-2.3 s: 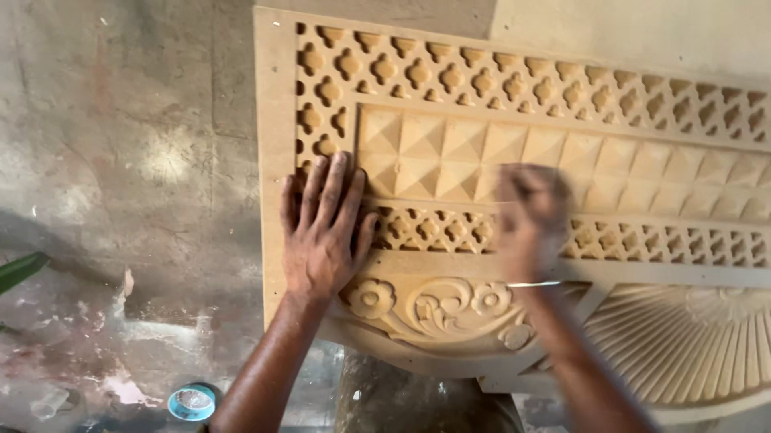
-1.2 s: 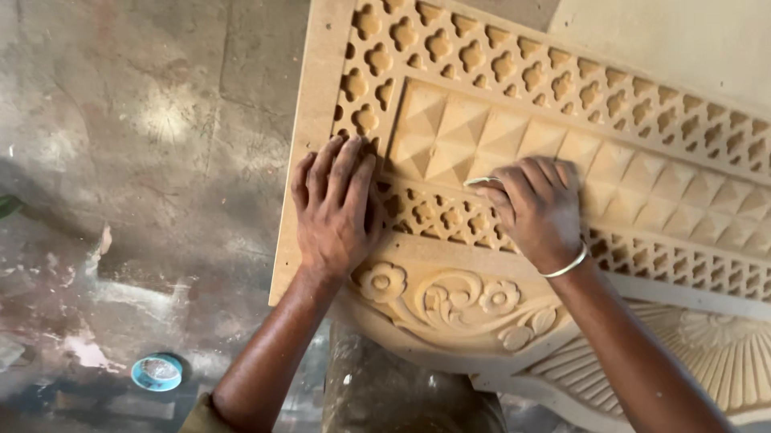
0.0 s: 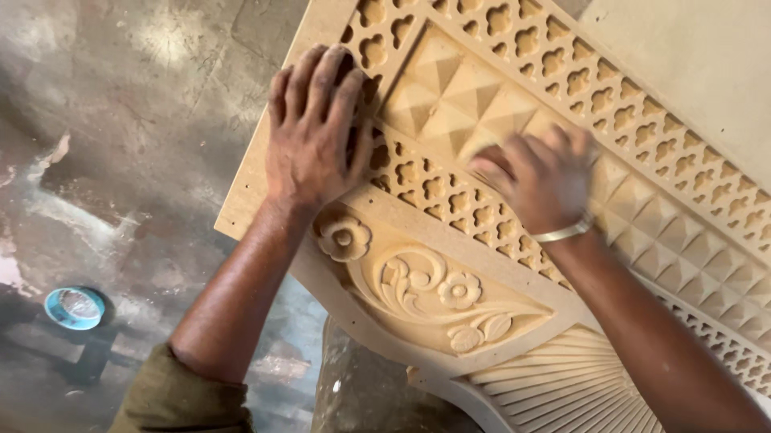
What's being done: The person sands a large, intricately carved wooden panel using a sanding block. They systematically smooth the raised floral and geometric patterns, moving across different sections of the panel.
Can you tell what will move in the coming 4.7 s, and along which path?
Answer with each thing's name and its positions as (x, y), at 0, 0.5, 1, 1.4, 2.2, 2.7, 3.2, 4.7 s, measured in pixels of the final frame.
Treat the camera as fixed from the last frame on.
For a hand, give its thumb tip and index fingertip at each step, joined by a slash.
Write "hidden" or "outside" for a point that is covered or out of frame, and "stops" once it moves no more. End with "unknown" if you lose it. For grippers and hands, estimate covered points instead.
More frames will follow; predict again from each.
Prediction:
folded piece of sandpaper: (496, 161) (480, 130) (483, 141) (565, 188) (609, 186) (589, 159) (609, 176) (559, 150)
left hand: (367, 114)/(355, 60) (376, 110)/(360, 57) (404, 100)/(372, 29) (375, 83)/(334, 15) (341, 21)/outside (479, 102)/(449, 28) (444, 70)/outside (551, 167)/(548, 145)
right hand: (446, 145)/(476, 131) (445, 131)/(481, 117) (471, 147)/(503, 134) (521, 176)/(550, 174) (567, 184)/(586, 167) (551, 170)/(583, 158) (556, 172)/(590, 166) (559, 239)/(571, 217)

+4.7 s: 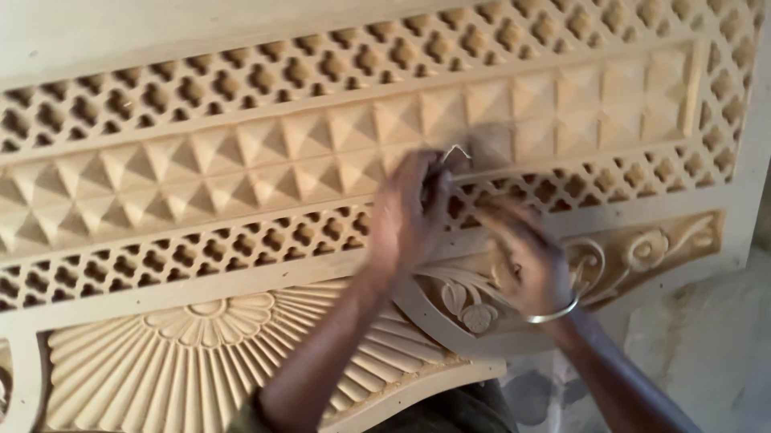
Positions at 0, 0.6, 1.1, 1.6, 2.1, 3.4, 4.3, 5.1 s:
folded piece of sandpaper: (451, 161) (471, 104) (428, 114) (477, 96) (578, 64) (581, 61) (579, 63) (394, 99)
left hand: (453, 183)/(441, 161) (476, 161)/(488, 140) (454, 164)/(459, 136) (514, 143)/(519, 116) (593, 116)/(583, 93) (610, 111)/(602, 86) (548, 119)/(546, 92) (442, 143)/(430, 117)
right hand: (513, 227)/(506, 203) (551, 186)/(548, 175) (555, 186)/(554, 179) (597, 179)/(581, 172) (605, 179)/(582, 173) (588, 172)/(576, 166) (579, 175)/(569, 173) (525, 194)/(568, 162)

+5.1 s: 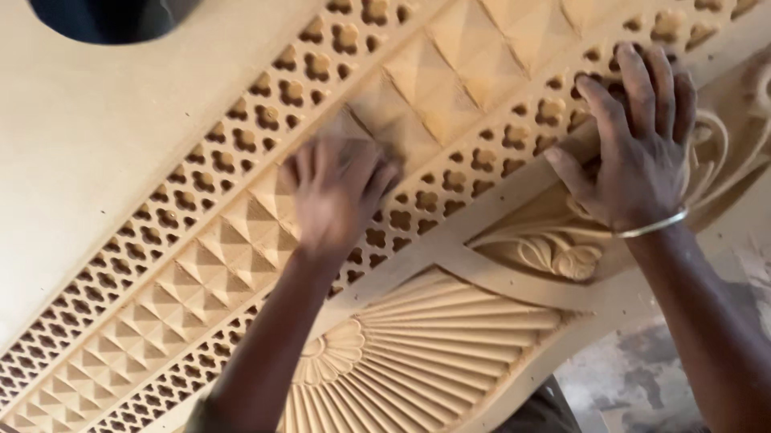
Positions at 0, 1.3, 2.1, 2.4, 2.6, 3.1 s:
folded piece of sandpaper: (352, 135) (273, 177) (420, 57) (284, 181) (389, 88) (369, 121)
left hand: (419, 147)/(397, 127) (335, 192)/(308, 171) (426, 116)/(410, 80) (347, 198)/(325, 171) (416, 143)/(396, 117) (395, 176)/(377, 155)
right hand: (548, 144)/(585, 81) (564, 135)/(614, 53) unknown

